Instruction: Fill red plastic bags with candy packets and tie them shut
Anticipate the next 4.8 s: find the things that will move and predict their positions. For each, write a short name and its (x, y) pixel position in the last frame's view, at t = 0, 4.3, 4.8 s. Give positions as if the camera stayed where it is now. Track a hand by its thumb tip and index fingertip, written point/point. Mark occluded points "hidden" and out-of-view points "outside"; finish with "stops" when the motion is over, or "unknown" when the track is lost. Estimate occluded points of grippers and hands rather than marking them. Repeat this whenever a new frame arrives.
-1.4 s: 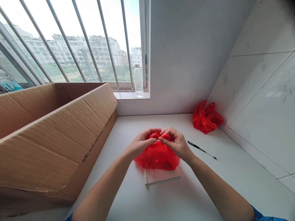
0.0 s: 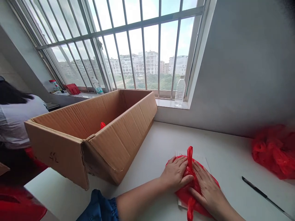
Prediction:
red plastic bag: (276, 157) (284, 158) (246, 163)
left hand: (195, 179)/(192, 162) (107, 195)/(120, 200) (188, 187)/(198, 190)
right hand: (189, 186)/(191, 164) (294, 146)/(287, 151) unknown

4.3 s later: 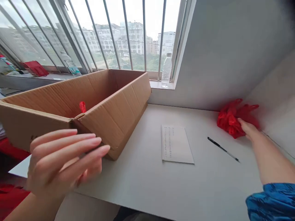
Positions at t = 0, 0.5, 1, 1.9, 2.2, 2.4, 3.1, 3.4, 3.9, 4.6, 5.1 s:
red plastic bag: (232, 122) (210, 127) (180, 133) (175, 134) (176, 138) (179, 129) (181, 138) (176, 138) (175, 146) stops
left hand: (99, 153)/(110, 148) (166, 145)/(174, 146) (175, 124)/(179, 123) (171, 121)/(171, 118) (176, 127)/(174, 129) (165, 113)/(165, 111) (173, 130)/(170, 134) (161, 139)/(170, 129) (167, 140)/(168, 144) (174, 148)/(181, 142) (168, 140)/(167, 140)

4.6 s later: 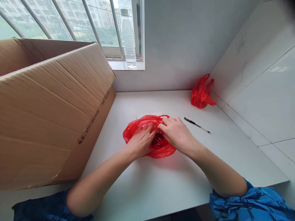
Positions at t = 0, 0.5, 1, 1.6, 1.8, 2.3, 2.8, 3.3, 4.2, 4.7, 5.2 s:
red plastic bag: (152, 138) (152, 139) (157, 137) (157, 139) (161, 136) (154, 136) (156, 133) (158, 134) (158, 134) (158, 134) (153, 135)
dark red candy packet: hidden hidden (166, 121) (166, 124) (155, 120) hidden hidden hidden hidden hidden hidden
left hand: (152, 143)/(158, 134) (144, 137)/(143, 137) (151, 131)/(154, 133) (161, 125)/(163, 125) (150, 120)/(150, 124) (145, 129)/(144, 134) (143, 135)/(143, 135) (147, 123)/(150, 119) (153, 117)/(153, 118) (153, 117)/(150, 122) (136, 137)/(136, 136)
right hand: (170, 131)/(164, 132) (166, 137)/(164, 134) (171, 122)/(175, 129) (173, 125)/(171, 131) (177, 124)/(175, 123) (161, 127)/(163, 131) (167, 127)/(166, 125) (163, 120)/(160, 122) (157, 120)/(155, 123) (157, 119)/(155, 124) (165, 129)/(166, 131)

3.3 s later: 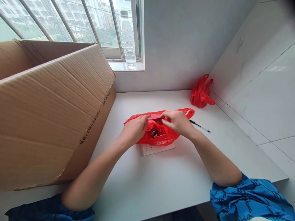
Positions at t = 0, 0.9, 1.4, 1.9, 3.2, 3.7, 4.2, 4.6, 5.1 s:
red and gold candy packet: hidden hidden hidden hidden (161, 123) (154, 116) (156, 118) (156, 120) (164, 127)
left hand: (148, 122)/(151, 119) (154, 117)/(154, 117) (154, 117)/(151, 121) (137, 137)/(137, 136) (156, 130)/(155, 129) (153, 117)/(150, 122) (155, 122)/(149, 126) (154, 123)/(149, 127) (150, 141)/(152, 135)
right hand: (163, 119)/(160, 122) (158, 120)/(156, 123) (158, 118)/(156, 124) (166, 129)/(167, 131) (167, 118)/(159, 116) (161, 120)/(157, 121) (160, 115)/(159, 117) (159, 119)/(158, 121) (168, 124)/(164, 124)

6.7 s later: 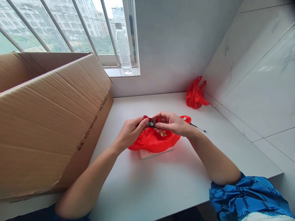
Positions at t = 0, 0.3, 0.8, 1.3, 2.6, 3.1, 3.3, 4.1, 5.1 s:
red plastic bag: (156, 139) (156, 139) (156, 139) (154, 138) (144, 152) (147, 147) (148, 144) (147, 148) (147, 127)
red and black candy packet: (151, 123) (153, 130) (153, 130) (153, 130) hidden hidden hidden hidden hidden
left hand: (147, 120)/(140, 130) (144, 124)/(138, 132) (129, 131)/(128, 122) (130, 147)/(127, 143) (144, 123)/(145, 111) (150, 125)/(146, 109) (145, 121)/(147, 117) (146, 123)/(150, 118) (126, 110)/(124, 108)
right hand: (156, 126)/(152, 122) (160, 129)/(153, 124) (180, 121)/(184, 118) (183, 123)/(188, 124) (144, 119)/(142, 116) (152, 112)/(152, 111) (157, 113)/(158, 105) (154, 122)/(147, 126) (177, 128)/(169, 120)

